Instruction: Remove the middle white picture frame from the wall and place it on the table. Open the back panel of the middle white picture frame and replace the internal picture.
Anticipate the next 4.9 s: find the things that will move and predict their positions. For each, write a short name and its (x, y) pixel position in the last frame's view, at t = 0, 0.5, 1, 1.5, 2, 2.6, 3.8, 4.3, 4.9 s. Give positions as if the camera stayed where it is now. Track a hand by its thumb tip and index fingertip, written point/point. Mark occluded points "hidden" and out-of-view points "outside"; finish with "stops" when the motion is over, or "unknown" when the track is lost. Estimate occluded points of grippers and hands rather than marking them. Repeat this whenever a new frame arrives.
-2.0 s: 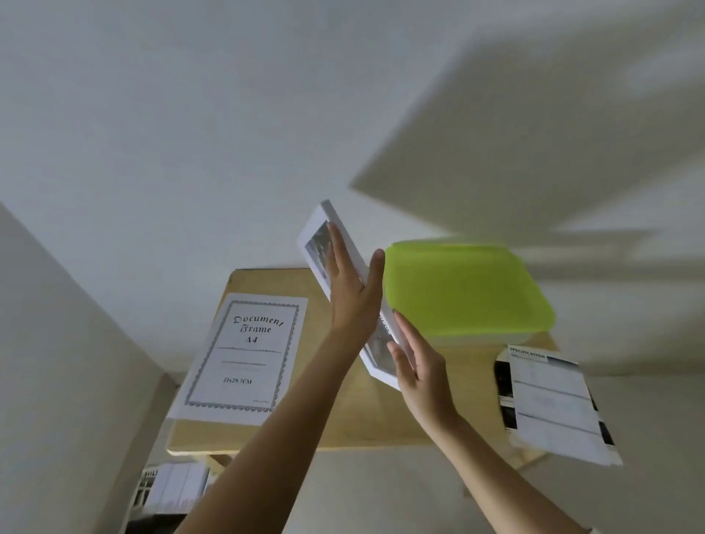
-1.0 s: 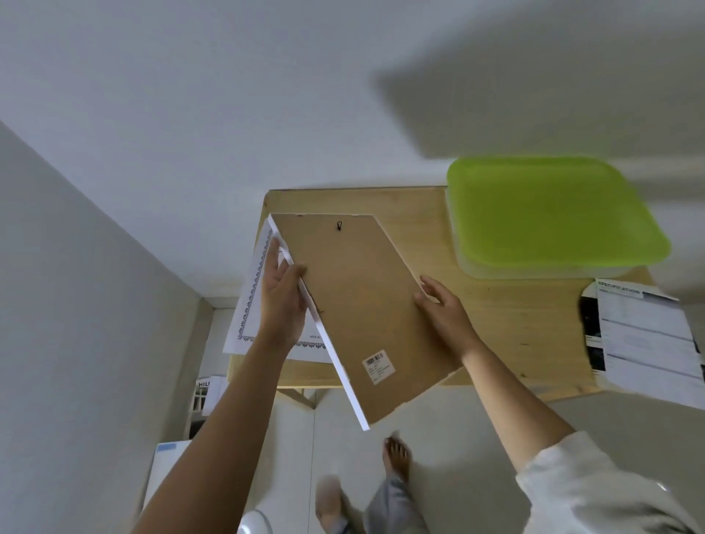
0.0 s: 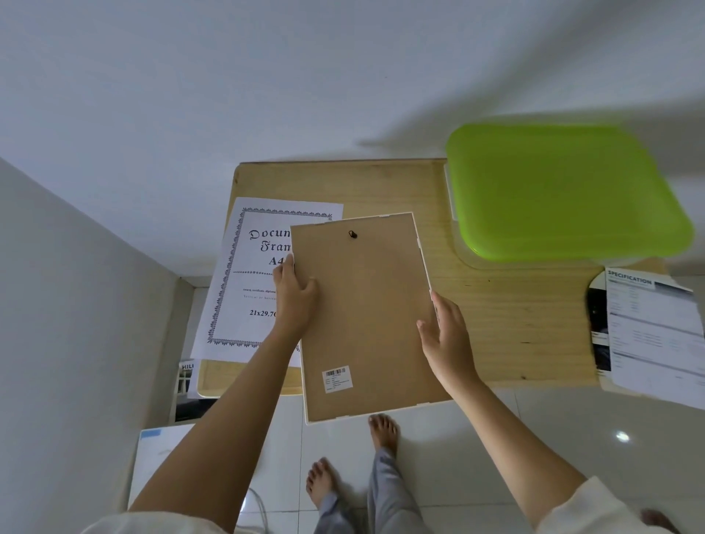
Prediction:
brown backing board: (367, 310) (367, 317) (368, 318) (368, 316) (368, 315) (368, 315) (369, 313) (362, 307) (333, 320)
left hand: (311, 277)/(288, 255) (314, 278)/(294, 252) (321, 224)/(323, 216) (326, 225)/(328, 225) (301, 246)/(294, 231) (295, 257)/(296, 243) (288, 313)/(290, 293) (310, 311)/(296, 279) (264, 329)/(249, 298)
right hand: (421, 322)/(431, 293) (425, 318)/(431, 289) (361, 244)/(357, 227) (362, 240)/(357, 242) (362, 239)/(357, 241) (363, 236)/(358, 239) (364, 233)/(359, 231) (364, 227)/(360, 224) (390, 296)/(405, 266)

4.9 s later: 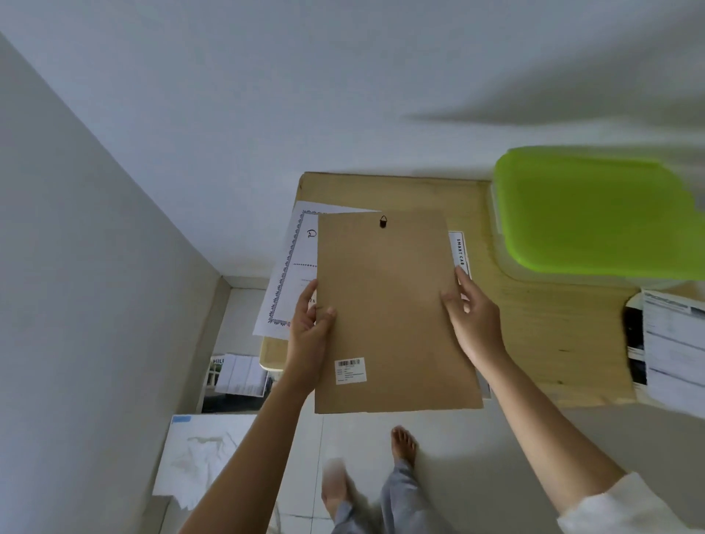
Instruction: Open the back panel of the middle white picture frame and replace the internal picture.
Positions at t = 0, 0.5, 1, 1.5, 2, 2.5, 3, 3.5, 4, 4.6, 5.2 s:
brown backing board: (390, 308) (512, 403) (576, 400) (557, 376) (553, 374) (547, 373) stops
printed picture of a truck and person: (456, 251) (456, 251) (456, 251) (456, 251) (456, 251) (456, 251) (456, 251) (399, 298) (400, 298) (399, 300) (436, 277)
left hand: (332, 309)/(320, 281) (454, 384)/(450, 349) (517, 392)/(494, 355) (524, 392)/(498, 365) (565, 394)/(524, 345) (539, 377)/(517, 340) (378, 343)/(345, 311) (370, 343)/(342, 311) (370, 342)/(340, 312) (369, 342)/(340, 309) (397, 319)/(372, 293)
right hand: (444, 291)/(457, 267) (579, 398)/(589, 374) (637, 391)/(644, 364) (603, 380)/(615, 358) (569, 382)/(576, 347) (563, 375)/(574, 341) (422, 353)/(456, 325) (405, 342)/(448, 322) (418, 349)/(446, 324) (450, 339)/(460, 320) (495, 334)/(513, 296)

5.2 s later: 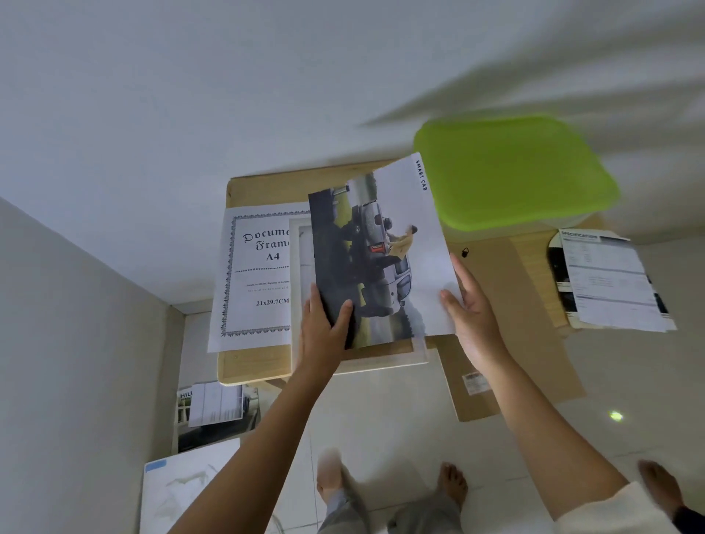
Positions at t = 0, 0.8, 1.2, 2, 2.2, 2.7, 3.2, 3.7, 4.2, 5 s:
white picture frame: (352, 288) (352, 288) (352, 288) (352, 288) (352, 288) (394, 279) (353, 287) (348, 278) (341, 274) (342, 274)
printed picture of a truck and person: (380, 255) (588, 315) (572, 306) (598, 306) stops
"Document Frame A4" paper sheet: (264, 273) (264, 273) (264, 273) (264, 273) (264, 273) (311, 261) (280, 273) (237, 282) (190, 275) (293, 220)
left hand: (349, 302)/(320, 283) (604, 348)/(569, 311) (604, 341)/(566, 307) (429, 285)/(405, 269) (305, 297)/(280, 283) (260, 287)/(245, 271) (221, 298)/(218, 284) (171, 300)/(165, 288) (144, 308)/(137, 294) (306, 241)/(310, 230)
right hand: (440, 295)/(448, 256) outside (698, 337)/(696, 316) (509, 279)/(510, 252) (384, 285)/(385, 261) (334, 295)/(334, 267) (298, 309)/(294, 284) (295, 303)/(291, 280) (287, 288)/(284, 265) (323, 197)/(310, 165)

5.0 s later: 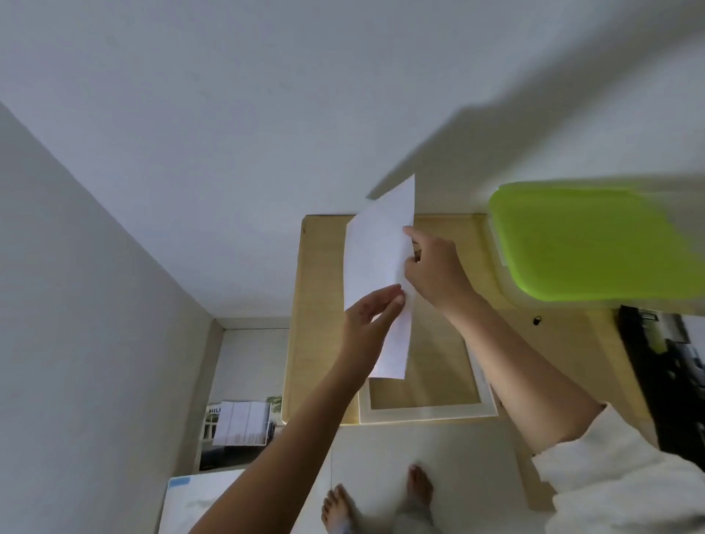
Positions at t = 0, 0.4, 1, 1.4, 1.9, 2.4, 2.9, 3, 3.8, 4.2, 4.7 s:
brown backing board: (573, 385) (573, 385) (573, 385) (573, 385) (573, 385) (573, 385) (566, 400) (566, 401) (468, 388) (409, 351) (404, 339)
"Document Frame A4" paper sheet: (381, 273) (420, 329) (416, 332) (411, 335) (399, 331) (392, 330) stops
left hand: (400, 299)/(401, 287) (424, 358)/(404, 330) (401, 354)/(370, 323) (394, 358)/(362, 325) (377, 354)/(347, 322) (486, 344)/(459, 316) (534, 382)/(496, 357) (528, 379)/(491, 353) (409, 346)/(386, 324) (364, 318)/(335, 299) (366, 305)/(347, 291)
right hand: (418, 257)/(406, 224) (474, 314)/(466, 288) (446, 326)/(451, 299) (444, 328)/(445, 304) (430, 325)/(434, 300) (540, 349)/(543, 326) (605, 380)/(613, 357) (607, 379)/(612, 357) (511, 342)/(511, 322) (451, 312)/(454, 297) (449, 307)/(455, 293)

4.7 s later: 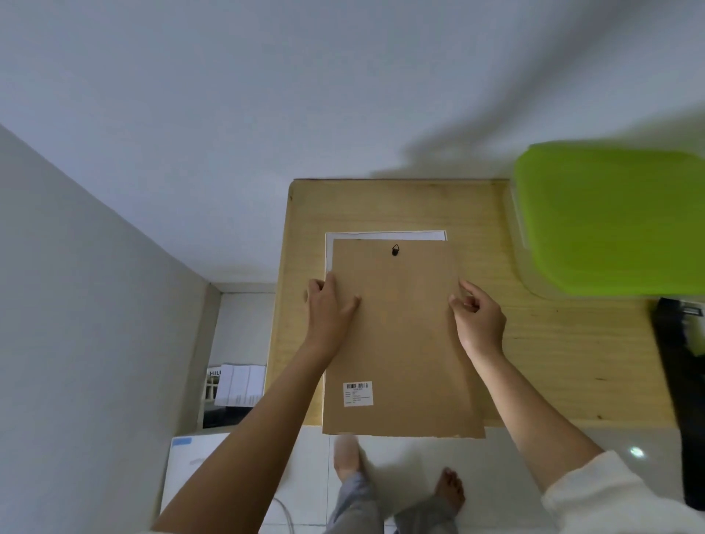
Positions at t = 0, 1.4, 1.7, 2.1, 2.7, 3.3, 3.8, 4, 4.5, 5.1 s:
brown backing board: (399, 333) (393, 323) (393, 323) (391, 316) stops
left hand: (357, 293)/(336, 274) (355, 295)/(328, 272) (358, 310)/(321, 280) (360, 307)/(325, 281) (329, 304)/(325, 284) (343, 319)/(321, 294) (368, 374)/(320, 319) stops
right hand: (453, 296)/(462, 279) (439, 292)/(448, 271) (432, 308)/(447, 283) (430, 299)/(447, 275) (427, 313)/(448, 284) (426, 330)/(448, 296) (419, 359)/(450, 315) (418, 346)/(445, 310) (414, 340)/(440, 308) (444, 357)/(462, 324)

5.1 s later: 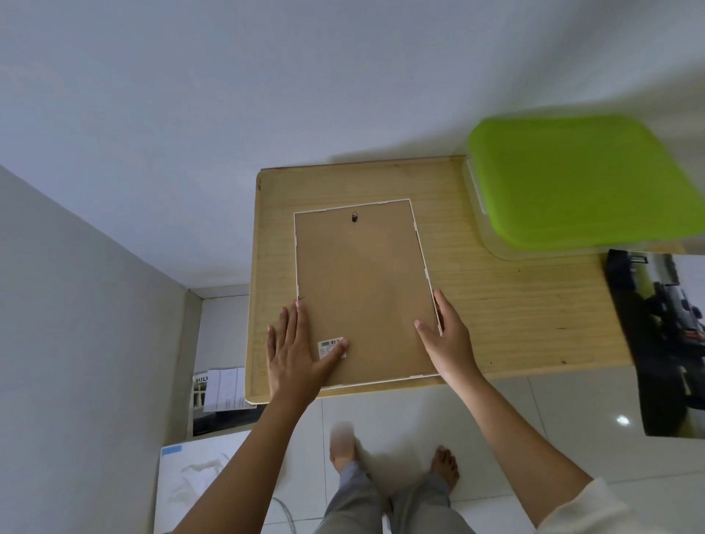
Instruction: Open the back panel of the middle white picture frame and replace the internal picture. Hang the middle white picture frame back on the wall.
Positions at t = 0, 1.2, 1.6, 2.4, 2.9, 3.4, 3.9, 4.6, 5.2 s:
white picture frame: (362, 288) (345, 201) (368, 190) hidden hidden hidden hidden hidden hidden
"Document Frame A4" paper sheet: hidden (345, 191) (366, 180) hidden hidden hidden hidden hidden hidden
left hand: (344, 340)/(295, 298) (276, 148)/(233, 110) (261, 129)/(242, 98) unknown
right hand: (417, 321)/(432, 290) (315, 282)/(314, 227) (446, 153)/(459, 117) unknown

